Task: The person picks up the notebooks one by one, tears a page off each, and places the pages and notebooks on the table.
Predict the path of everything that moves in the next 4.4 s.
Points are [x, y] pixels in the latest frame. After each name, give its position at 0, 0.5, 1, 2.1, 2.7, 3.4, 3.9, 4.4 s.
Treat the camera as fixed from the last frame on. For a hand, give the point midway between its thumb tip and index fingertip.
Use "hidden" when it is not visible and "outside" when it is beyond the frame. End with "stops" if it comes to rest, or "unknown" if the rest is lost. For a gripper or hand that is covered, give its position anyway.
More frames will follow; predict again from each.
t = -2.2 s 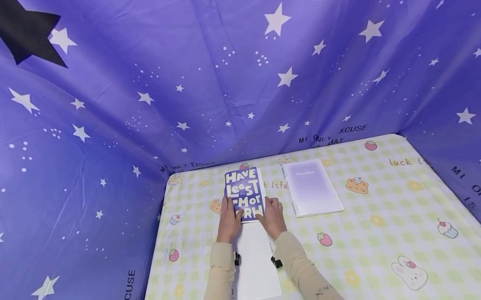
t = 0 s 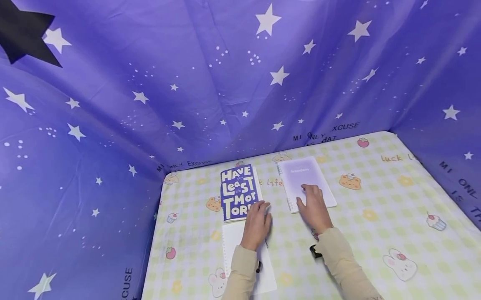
left hand: [276, 209] [290, 207] [303, 205] [308, 204] [308, 203] [308, 203] [308, 203] [305, 199]
right hand: [307, 192] [329, 196] [337, 199] [338, 197] [338, 194] [340, 194] [337, 190] [326, 183]

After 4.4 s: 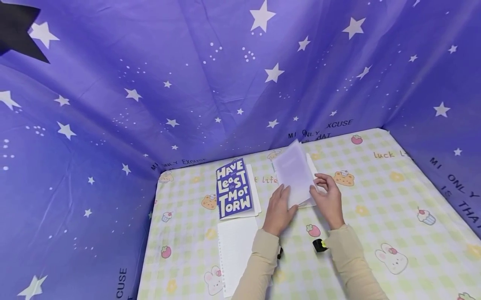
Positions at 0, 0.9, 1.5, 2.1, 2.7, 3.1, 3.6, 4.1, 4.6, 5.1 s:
light purple spiral notebook: [296, 178] [290, 180] [283, 183] [283, 183] [284, 182] [283, 183] [281, 185] stops
left hand: [300, 196] [267, 183] [253, 191] [265, 188] [289, 187] [290, 193] [290, 194] [293, 198] stops
right hand: [320, 181] [276, 190] [262, 205] [262, 217] [280, 222] [302, 199] [311, 174] [301, 168] [299, 162] [302, 161]

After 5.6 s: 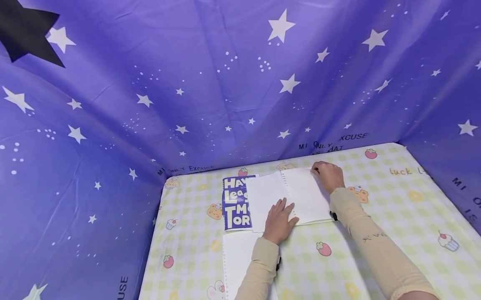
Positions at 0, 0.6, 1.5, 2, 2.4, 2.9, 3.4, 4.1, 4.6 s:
white notebook page: [310, 194] [310, 194] [309, 195] [309, 195] [308, 196] [307, 201] [308, 207] [309, 218] [313, 228]
right hand: [319, 170] [320, 169] [311, 186] [305, 201] [304, 206] [308, 212] [316, 222] [324, 236] [332, 248]

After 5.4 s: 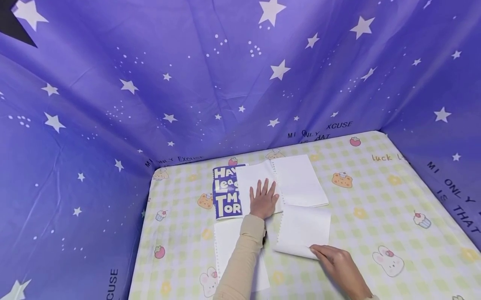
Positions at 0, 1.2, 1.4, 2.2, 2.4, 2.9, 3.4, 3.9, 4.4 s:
white notebook page: [304, 232] [309, 240] [310, 236] [310, 225] [308, 223] [309, 233] [313, 246] stops
right hand: [319, 251] [323, 250] [325, 243] [335, 214] [336, 207] [336, 217] [332, 226] stops

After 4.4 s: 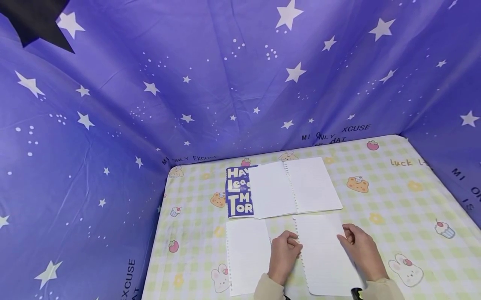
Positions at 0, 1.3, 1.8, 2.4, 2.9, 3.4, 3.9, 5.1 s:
left hand: [307, 243] [272, 208] [262, 200] [260, 200] [260, 196] [258, 194] [261, 192] [279, 186]
right hand: [348, 233] [306, 207] [294, 208] [294, 209] [297, 206] [295, 207] [280, 206] [287, 195]

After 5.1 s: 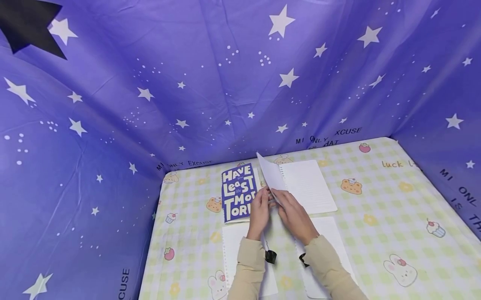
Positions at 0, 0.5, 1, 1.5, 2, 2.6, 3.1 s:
light purple spiral notebook: [295, 186] [301, 185] [303, 184] [304, 184] [304, 182] [306, 184] [307, 187]
left hand: [274, 189] [291, 193] [300, 197] [304, 200] [308, 205] [310, 209] [312, 211]
right hand: [283, 198] [297, 193] [307, 191] [318, 191] [328, 193] [335, 198] [337, 204]

